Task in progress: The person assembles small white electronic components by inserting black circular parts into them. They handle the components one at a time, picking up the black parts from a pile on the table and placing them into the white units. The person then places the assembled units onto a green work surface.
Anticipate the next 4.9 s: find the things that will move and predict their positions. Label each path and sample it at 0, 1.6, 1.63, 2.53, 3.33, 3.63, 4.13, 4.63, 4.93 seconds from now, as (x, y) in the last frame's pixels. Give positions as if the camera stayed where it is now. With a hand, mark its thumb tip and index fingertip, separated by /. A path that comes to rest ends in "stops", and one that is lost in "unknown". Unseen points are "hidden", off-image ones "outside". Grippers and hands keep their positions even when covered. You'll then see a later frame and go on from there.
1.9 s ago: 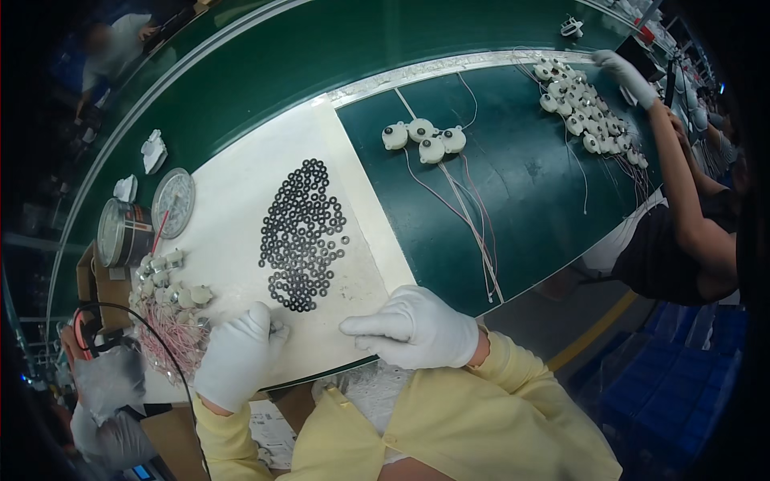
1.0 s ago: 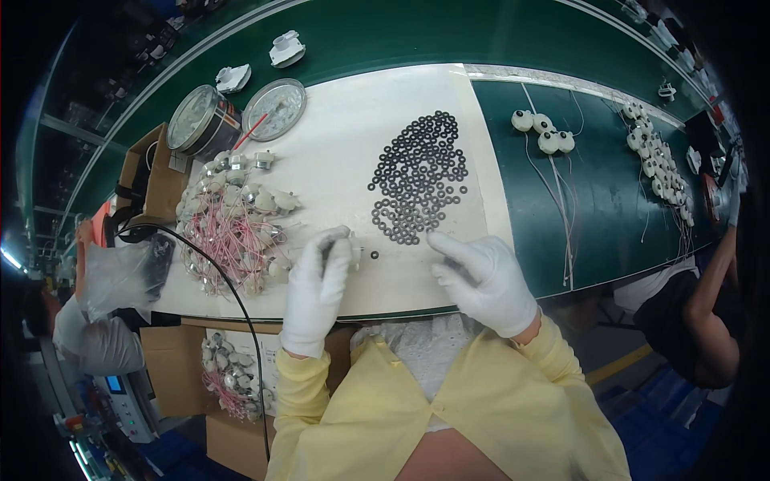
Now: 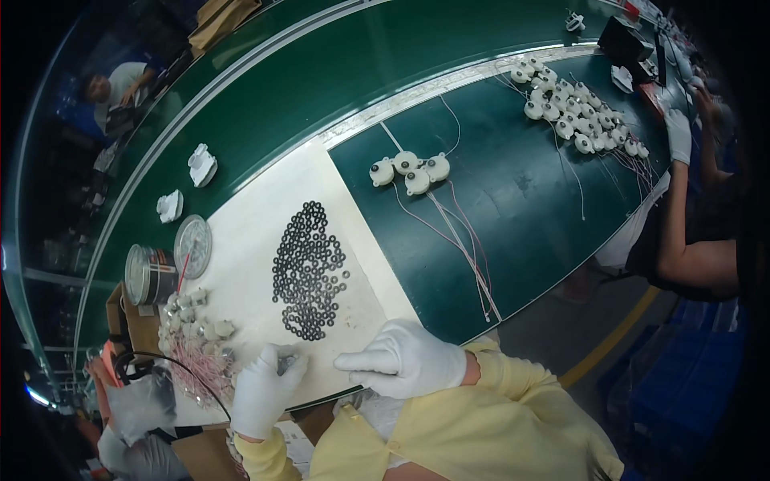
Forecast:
white motor with wires: (286, 363) (322, 387) (321, 388) (455, 186) (444, 191) stops
small black ring: hidden hidden hidden (452, 184) (433, 191) (433, 191) (433, 191) hidden hidden
left hand: (302, 362)/(288, 357) (299, 361)/(327, 343) (299, 363)/(328, 343) (310, 389)/(333, 356) (297, 369)/(325, 352) (307, 379)/(332, 358) (307, 384)/(329, 361) (327, 383)/(344, 365) (342, 381)/(352, 360)
right hand: (362, 375)/(341, 360) (322, 402)/(292, 381) (323, 401)/(294, 380) (457, 202)/(455, 175) (435, 331)/(434, 314) (394, 344)/(386, 325) (396, 333)/(387, 318) (395, 330)/(389, 319) (412, 329)/(400, 318)

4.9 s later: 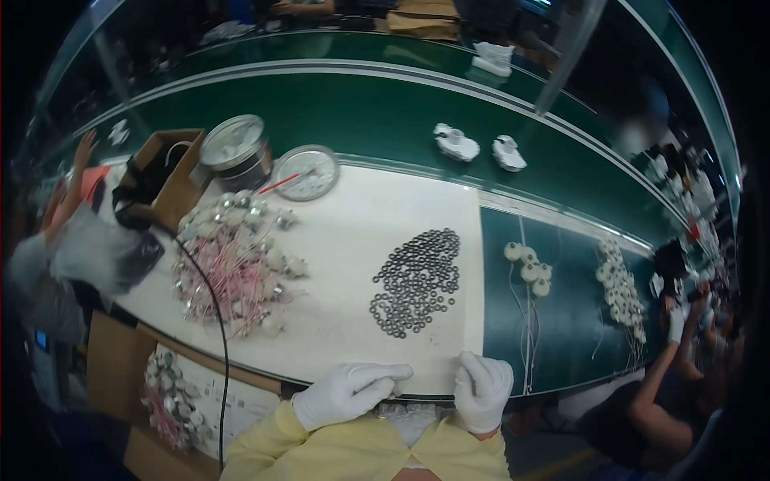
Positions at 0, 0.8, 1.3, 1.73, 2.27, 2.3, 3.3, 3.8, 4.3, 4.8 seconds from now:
bunch of white motors with pink wires: (237, 262) (239, 266) (237, 266) (240, 269) (244, 261) (240, 265) (246, 267) (250, 275) (243, 275) (243, 275)
thin red stick: (278, 184) (278, 184) (278, 184) (278, 184) (278, 184) (278, 184) (278, 184) (288, 185) (297, 195) (297, 195)
left hand: (388, 384)/(407, 370) (235, 230)/(222, 202) (206, 260)/(210, 235) (232, 283)/(224, 227) (247, 197)/(244, 186) (244, 199)/(244, 188) (268, 215)/(264, 212) (284, 227)/(292, 204) (242, 150)/(258, 143) (175, 229)/(160, 209)

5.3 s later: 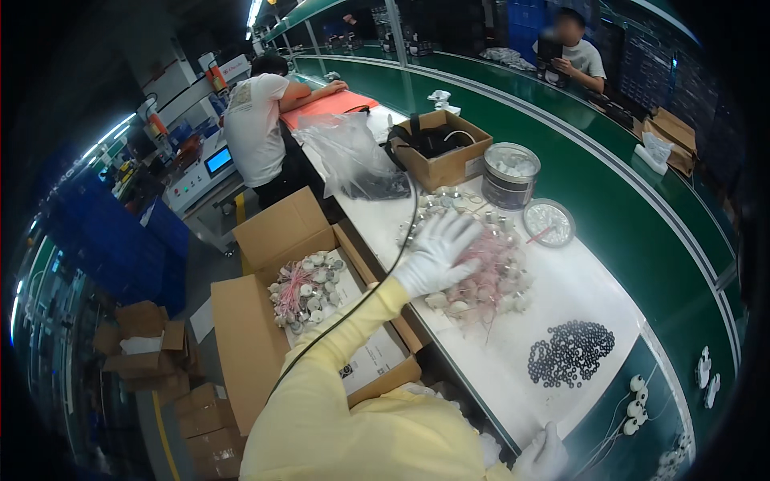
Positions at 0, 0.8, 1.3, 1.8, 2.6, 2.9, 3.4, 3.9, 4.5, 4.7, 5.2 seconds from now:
white motor with wires: hidden hidden hidden (500, 141) (492, 337) (502, 329) (509, 330) (517, 333) (499, 350) (499, 350) (518, 398)
bunch of white motors with pink wires: (469, 259) (486, 260) (476, 245) stops
left hand: (476, 264)/(476, 224) (474, 278)/(497, 272) (526, 310)/(532, 301) (526, 144)/(506, 97) (500, 346)/(502, 332) (505, 328)/(514, 311) (505, 332)/(524, 321) (513, 340)/(530, 328) (491, 350)/(505, 343) (496, 356)/(509, 346) (497, 394)/(527, 365)
right hand: (532, 435)/(540, 427) (529, 443)/(542, 432) (524, 439)/(539, 430) (522, 439)/(540, 430) (517, 440)/(536, 429) (516, 438)/(537, 428) (514, 437)/(531, 433) (514, 438)/(531, 433) (510, 441)/(530, 433) (509, 442)/(530, 432) (498, 405)/(546, 374)

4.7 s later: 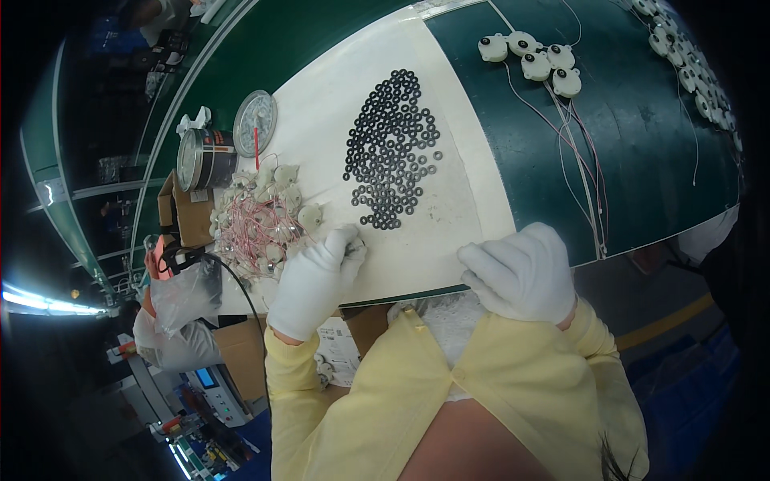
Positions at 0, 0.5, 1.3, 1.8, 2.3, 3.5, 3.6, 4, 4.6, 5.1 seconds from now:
white motor with wires: (353, 248) (397, 269) (591, 77) stops
white motor with wires: (310, 216) (310, 216) (325, 211) (333, 208) (324, 215) (325, 244) (330, 236) (340, 224) (347, 227) (348, 245)
small black ring: hidden (402, 267) (589, 69) stops
left hand: (362, 249)/(357, 230) (388, 285)/(371, 232) (316, 220)/(299, 202) (340, 215)/(323, 196) (325, 237)/(314, 206) (300, 232)/(307, 219) (316, 226)/(324, 218) (333, 220)/(331, 202) (352, 225)/(344, 209) (353, 253)/(350, 237)
right hand: (476, 276)/(469, 256) (389, 304)/(378, 226) (600, 98)/(594, 49) (511, 276)/(496, 215) (455, 267)/(439, 232) (451, 273)/(440, 252) stops

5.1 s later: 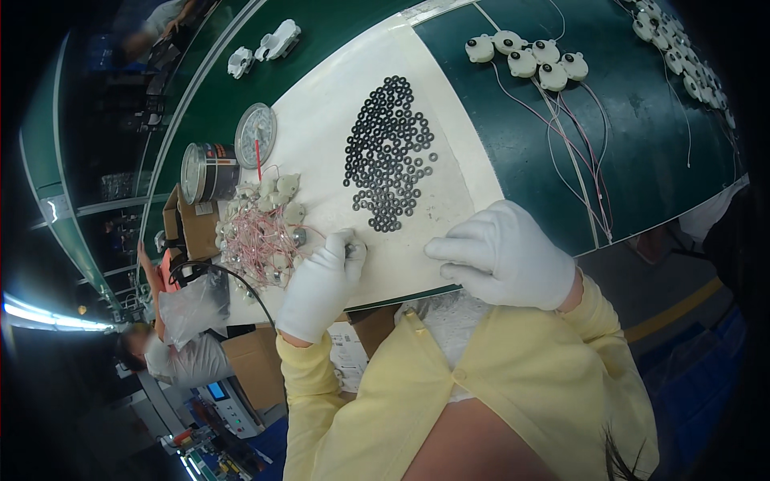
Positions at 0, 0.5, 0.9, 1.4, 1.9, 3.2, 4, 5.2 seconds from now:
white motor with wires: (353, 249) (383, 266) (557, 170) (583, 92) stops
white motor with wires: hidden hidden hidden (286, 185) (288, 174) (150, 247) (134, 399) (335, 211)
small black ring: hidden (381, 265) (564, 156) (581, 85) stops
left hand: (357, 257)/(353, 242) (338, 249)/(374, 231) (459, 320)/(478, 303) (293, 206)/(289, 185) (297, 181)/(289, 172) (133, 255)/(130, 237) (136, 399)/(129, 372) (337, 210)/(333, 193)
right hand: (455, 270)/(441, 253) (409, 291)/(389, 239) (545, 185)/(539, 135) (596, 114)/(592, 97) (457, 305)/(442, 292) (437, 297)/(424, 288) (439, 301)/(425, 288) (432, 306)/(428, 294)

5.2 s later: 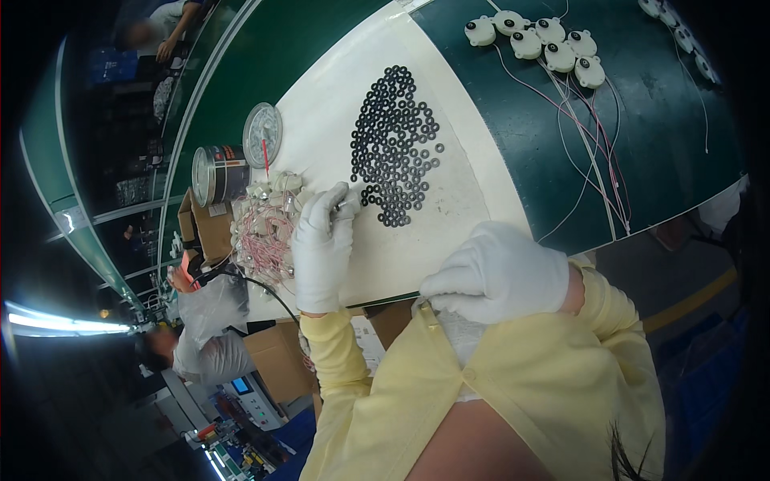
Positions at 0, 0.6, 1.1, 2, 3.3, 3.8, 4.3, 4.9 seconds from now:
white motor with wires: (345, 207) (353, 198) (355, 212) (342, 232) (618, 72) (606, 60) stops
white motor with wires: hidden hidden hidden hidden hidden (332, 209) (349, 227) (358, 260)
small black ring: hidden (365, 185) (364, 194) hidden (616, 65) (602, 51) stops
left hand: (347, 206)/(342, 189) (357, 198)/(354, 185) (351, 215)/(353, 201) (354, 236)/(346, 227) (365, 247)/(365, 217) (331, 201)/(320, 184) (345, 220)/(329, 194) (354, 255)/(348, 235)
right hand: (444, 303)/(440, 290) (444, 302)/(440, 290) (444, 302)/(433, 292) (440, 300)/(422, 280) (629, 95)/(614, 50) (659, 128)/(650, 75) (573, 355)/(526, 320) (495, 321)/(456, 298)

